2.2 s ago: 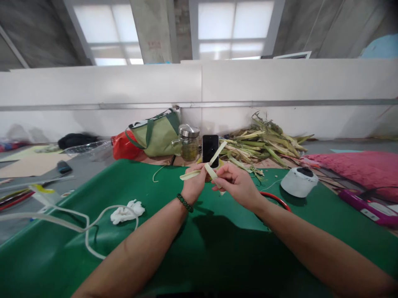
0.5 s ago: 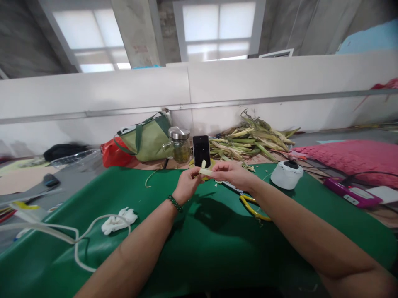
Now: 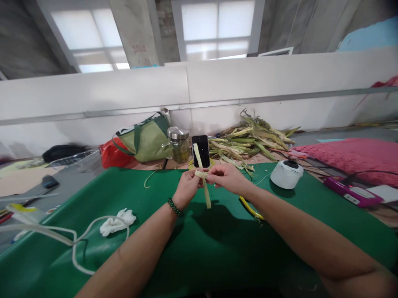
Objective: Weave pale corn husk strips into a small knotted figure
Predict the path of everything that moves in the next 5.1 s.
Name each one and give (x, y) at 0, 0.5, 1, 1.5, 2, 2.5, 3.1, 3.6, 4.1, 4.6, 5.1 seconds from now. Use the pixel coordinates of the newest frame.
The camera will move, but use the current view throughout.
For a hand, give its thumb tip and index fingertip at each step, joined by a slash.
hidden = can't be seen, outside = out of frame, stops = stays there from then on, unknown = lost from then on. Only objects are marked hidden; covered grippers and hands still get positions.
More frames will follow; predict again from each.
left hand: (208, 170)/(212, 171) (214, 176)/(217, 171) (208, 169)/(211, 168) (208, 173)/(211, 171) (210, 171)/(209, 172) (211, 171)/(211, 176) (213, 173)/(213, 177) (209, 173)/(211, 177) (204, 165)/(211, 165) (198, 165)/(207, 162) (210, 169)/(215, 168)
right hand: (204, 178)/(209, 182) (206, 177)/(212, 183) (209, 171)/(215, 175) (213, 172)/(216, 176) (206, 177)/(209, 174) (205, 169)/(209, 172) (208, 171)/(209, 175) (209, 172)/(209, 176) (199, 181)/(204, 182) (197, 182)/(201, 183) (206, 173)/(209, 178)

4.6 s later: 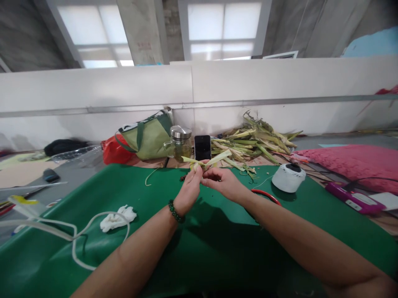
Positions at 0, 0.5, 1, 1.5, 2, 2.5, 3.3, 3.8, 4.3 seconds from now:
knotted pale corn husk strips: (203, 166) (206, 169) (206, 171) (205, 174) (204, 172) (205, 172) (207, 172) stops
left hand: (200, 164)/(209, 162) (213, 169)/(217, 168) (215, 173)/(215, 174) (212, 173)/(207, 180) (212, 171)/(213, 177) (213, 172)/(212, 177) (214, 175)/(215, 179) (218, 178)/(219, 181) (223, 187)/(219, 190)
right hand: (199, 182)/(203, 183) (208, 172)/(210, 178) (210, 169)/(211, 172) (210, 179)/(203, 175) (213, 180)/(202, 178) (208, 179)/(205, 180) (211, 174)/(214, 179) (211, 175)/(215, 177) (207, 179)/(212, 180)

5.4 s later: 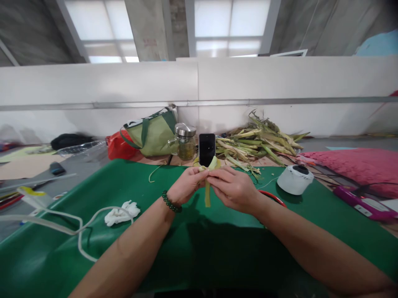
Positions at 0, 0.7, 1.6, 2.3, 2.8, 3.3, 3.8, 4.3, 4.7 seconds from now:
knotted pale corn husk strips: (208, 171) (211, 174) (211, 175) (215, 177) (211, 171) (212, 170) stops
left hand: (216, 171)/(209, 179) (219, 176)/(215, 181) (219, 175)/(221, 180) (223, 183)/(226, 186) (217, 175)/(212, 170) (214, 172)/(207, 172) (217, 173)/(209, 171) (218, 172)/(210, 171) (221, 175)/(212, 173)
right hand: (214, 182)/(208, 181) (215, 183)/(217, 185) (220, 177)/(219, 179) (214, 172)/(222, 179) (211, 178)/(216, 184) (218, 180)/(222, 186) (217, 175)/(212, 176) (219, 173)/(215, 172) (217, 172)/(215, 174)

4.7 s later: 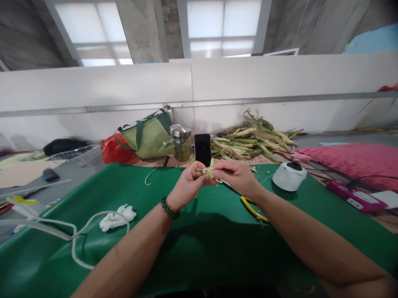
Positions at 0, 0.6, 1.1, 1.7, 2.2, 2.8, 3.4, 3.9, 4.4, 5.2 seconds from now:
knotted pale corn husk strips: (208, 171) (207, 172) (207, 174) (208, 175) (206, 172) (209, 170) (207, 171) (208, 171) (210, 173) (213, 184)
left hand: (215, 175)/(206, 173) (211, 177)/(206, 173) (209, 179)/(209, 173) (210, 180)/(211, 176) (205, 178)/(206, 172) (205, 179)/(209, 161) (204, 179)/(207, 164) (208, 179)/(210, 176) (205, 181)/(205, 153) (214, 187)/(218, 190)
right hand: (211, 172)/(209, 174) (212, 174)/(208, 179) (212, 174)/(206, 178) (210, 177)/(213, 177) (208, 174)/(207, 175) (210, 175)/(208, 172) (211, 175)/(210, 176) (206, 173)/(209, 170) (210, 175)/(213, 170) (215, 177)/(217, 178)

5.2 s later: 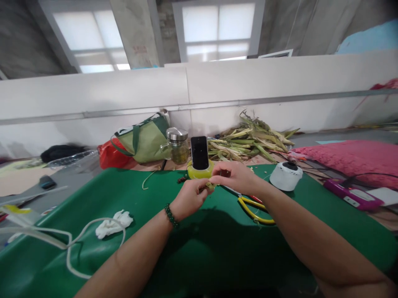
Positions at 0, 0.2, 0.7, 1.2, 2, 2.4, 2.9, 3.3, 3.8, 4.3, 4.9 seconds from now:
knotted pale corn husk strips: (209, 186) (206, 185) (215, 189) (217, 191) (215, 200) (216, 206) (221, 207) (216, 191) (205, 176) (206, 175) (203, 172)
left hand: (210, 189)/(215, 192) (209, 189)/(214, 188) (216, 195)/(224, 191) (225, 199)/(224, 200) (228, 203)/(225, 208) (233, 203)/(227, 208) (236, 210)/(234, 213) (225, 188)/(226, 198) (208, 172)/(213, 183) (209, 172)/(209, 174) (205, 169)/(205, 171)
right hand: (210, 179)/(213, 181) (211, 185)/(211, 186) (212, 182)/(215, 185) (213, 179)/(215, 185) (209, 181)/(212, 185) (206, 191)/(220, 195) (206, 193)/(222, 197) (210, 169)/(217, 182) (215, 185)/(215, 186) (212, 173)/(213, 174) (205, 176)/(213, 185)

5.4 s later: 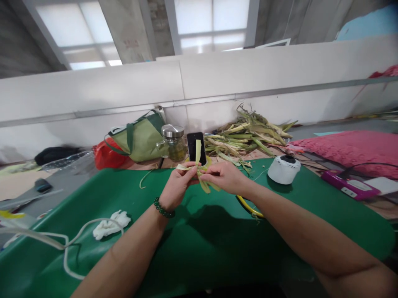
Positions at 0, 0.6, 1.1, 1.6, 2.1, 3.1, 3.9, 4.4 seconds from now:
knotted pale corn husk strips: (198, 168) (200, 176) (200, 180) (199, 174) (200, 180) (198, 179) (198, 179) (204, 179)
left hand: (201, 167)/(200, 165) (208, 181)/(205, 184) (207, 185)/(204, 191) (208, 176)/(202, 186) (208, 186)/(199, 196) (206, 187)/(197, 192) (205, 183)/(199, 189) (212, 182)/(212, 183)
right hand: (200, 177)/(213, 184) (207, 179)/(214, 185) (211, 179)/(218, 185) (200, 181)/(206, 188) (207, 189)/(220, 195) (212, 184)/(226, 190) (218, 168)/(225, 177) (207, 163)/(220, 175)

